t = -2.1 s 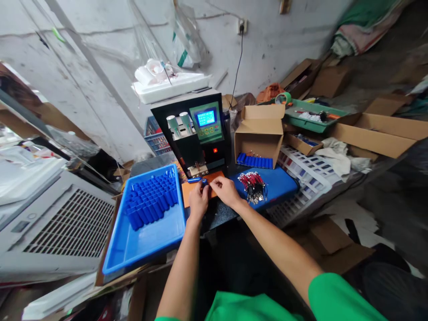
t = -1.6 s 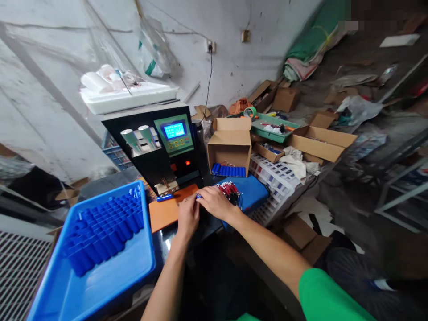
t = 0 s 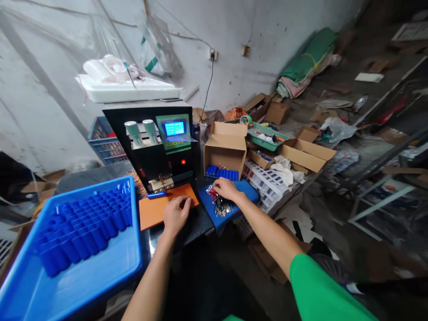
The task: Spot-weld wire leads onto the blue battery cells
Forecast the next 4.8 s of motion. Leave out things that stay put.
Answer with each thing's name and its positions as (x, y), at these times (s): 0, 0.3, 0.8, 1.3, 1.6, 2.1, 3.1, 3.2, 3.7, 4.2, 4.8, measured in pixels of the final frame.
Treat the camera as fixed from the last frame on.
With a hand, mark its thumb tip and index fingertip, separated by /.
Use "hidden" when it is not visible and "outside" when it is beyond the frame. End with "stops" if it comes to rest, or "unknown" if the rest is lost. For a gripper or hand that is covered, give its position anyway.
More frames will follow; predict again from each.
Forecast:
blue battery cell: (156, 194) (156, 194) (156, 194) (156, 194) (156, 194) (156, 194) (163, 199) (167, 203) stops
red and black wire lead: hidden (213, 191) (217, 185) (204, 210) (197, 217) (188, 219) (193, 209) (193, 206) (184, 197) (174, 196) (172, 196)
left hand: (190, 199)/(190, 199) (190, 199)/(191, 200) (190, 199)/(190, 199) (195, 213)/(194, 205) (194, 218)/(194, 216) (184, 217)/(184, 219) (167, 205)/(167, 198) (170, 204)/(170, 200) (174, 203)/(172, 201) (172, 204)/(172, 198) (171, 204)/(170, 197)
right hand: (216, 187)/(214, 188) (216, 191)/(214, 194) (219, 184)/(217, 186) (207, 210)/(207, 213) (202, 217)/(203, 220) (191, 221)/(188, 212) (194, 208)/(195, 211) (194, 206)/(194, 208) (183, 195)/(184, 196) (172, 195)/(171, 196) (171, 196)/(169, 197)

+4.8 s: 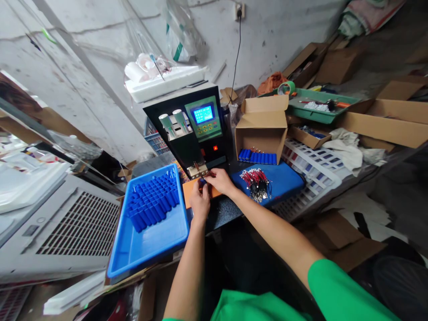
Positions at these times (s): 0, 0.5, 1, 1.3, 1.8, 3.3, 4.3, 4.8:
blue battery cell: (202, 182) (202, 182) (203, 182) (203, 182) (204, 183) (213, 189) (204, 181) (203, 182)
red and black wire lead: (206, 177) (206, 177) (207, 177) (208, 177) (210, 179) (215, 183) (214, 180) (208, 181)
left hand: (206, 184)/(204, 178) (206, 184)/(204, 178) (206, 183)/(204, 178) (206, 183)/(205, 178) (206, 185)/(203, 178) (214, 191)/(212, 181) (208, 183)/(207, 180) (206, 184)/(203, 175)
right hand: (205, 177)/(204, 178) (205, 177)/(203, 178) (205, 176)/(203, 178) (206, 179)/(206, 178) (210, 180)/(210, 181) (215, 178)/(216, 180) (212, 174)/(214, 177) (205, 175)/(206, 177)

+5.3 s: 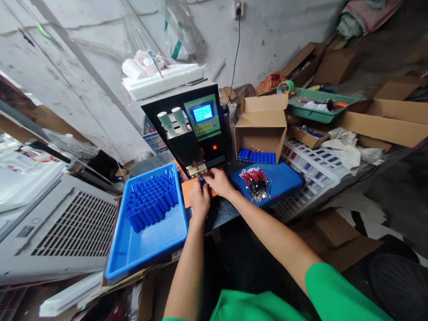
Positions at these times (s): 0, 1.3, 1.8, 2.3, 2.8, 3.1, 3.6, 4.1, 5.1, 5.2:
blue battery cell: (202, 181) (202, 182) (202, 182) (203, 181) (202, 182) (202, 182) (203, 182) (206, 182) (249, 153) (249, 152)
red and black wire lead: (205, 178) (206, 177) (206, 177) (206, 177) (206, 177) (206, 177) (207, 177) (212, 183) (252, 147) (252, 147)
right hand: (204, 176)/(205, 177) (205, 176)/(205, 177) (205, 176)/(205, 177) (205, 176)/(205, 177) (205, 176)/(205, 178) (205, 176)/(205, 178) (205, 177)/(205, 178) (213, 181)/(212, 177) (245, 154)/(246, 152) (247, 154)/(247, 152)

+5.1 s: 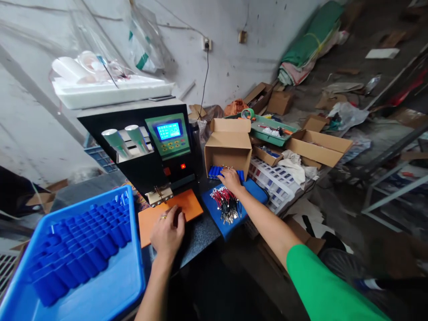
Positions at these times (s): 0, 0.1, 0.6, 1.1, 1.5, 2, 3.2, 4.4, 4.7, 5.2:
blue battery cell: hidden hidden hidden hidden hidden hidden hidden (94, 272) (107, 266) (163, 218)
red and black wire lead: hidden hidden hidden (228, 187) (231, 181) (231, 176) (182, 239) (182, 240) (181, 241) (185, 220)
left hand: (181, 213)/(177, 206) (181, 212)/(177, 205) (182, 213)/(178, 206) (181, 213)/(178, 206) (181, 213)/(178, 205) (182, 213)/(180, 207) (136, 260)/(138, 250) (105, 272)/(93, 261) (109, 277)/(110, 265) (169, 218)/(164, 211)
right hand: (218, 175)/(218, 173) (219, 176)/(219, 173) (232, 172)/(229, 171) (229, 185)/(228, 188) (232, 178)/(230, 179) (232, 167)/(232, 170) (180, 238)/(185, 237) (181, 239)/(186, 241) (181, 239)/(184, 241) (186, 217)/(189, 219)

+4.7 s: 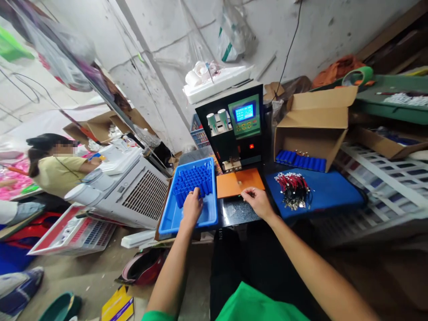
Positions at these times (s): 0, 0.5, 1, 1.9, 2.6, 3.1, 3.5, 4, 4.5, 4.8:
blue battery cell: (199, 193) (230, 175) (235, 172) (233, 172) (233, 173) (234, 173) (236, 174) stops
red and black wire lead: (241, 194) (246, 181) (241, 169) (237, 168) (238, 168) (240, 172) (242, 173) (239, 179) (242, 177) (244, 175)
left hand: (200, 199)/(201, 193) (235, 176)/(231, 171) (240, 174)/(239, 171) (239, 174)/(237, 169) (239, 174)/(237, 169) (239, 174)/(237, 169) (234, 187)/(234, 185) (237, 182)/(238, 182) (236, 183)/(238, 177) (242, 183)/(243, 173)
right hand: (241, 192)/(243, 196) (247, 178)/(249, 181) (241, 166)/(243, 169) (236, 167)/(236, 170) (236, 167)/(236, 169) (240, 172)/(243, 176) (242, 171)/(246, 177) (239, 178)/(242, 179) (243, 174)/(245, 176) (246, 171)/(248, 174)

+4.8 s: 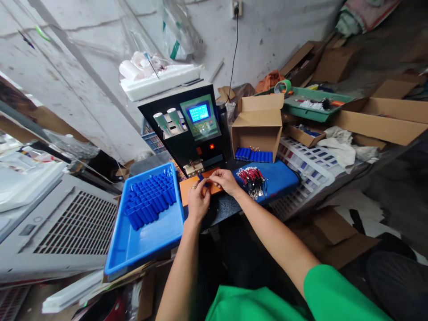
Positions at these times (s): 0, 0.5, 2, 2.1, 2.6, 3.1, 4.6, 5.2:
blue battery cell: (201, 177) (197, 181) (199, 181) (199, 181) (199, 180) (200, 181) (256, 153) hidden
red and black wire lead: (209, 180) (209, 177) (203, 177) (203, 177) (203, 176) (205, 175) (256, 147) hidden
left hand: (208, 189)/(208, 179) (202, 181)/(203, 182) (202, 182)/(200, 176) (202, 182)/(200, 176) (202, 182)/(200, 177) (203, 182)/(203, 178) (208, 182)/(207, 178) (210, 188)/(210, 183)
right hand: (210, 177)/(212, 179) (210, 173)/(213, 177) (200, 175)/(202, 178) (201, 175)/(202, 178) (201, 175)/(202, 178) (207, 173)/(208, 177) (255, 151)/(251, 148) (250, 156)/(248, 150)

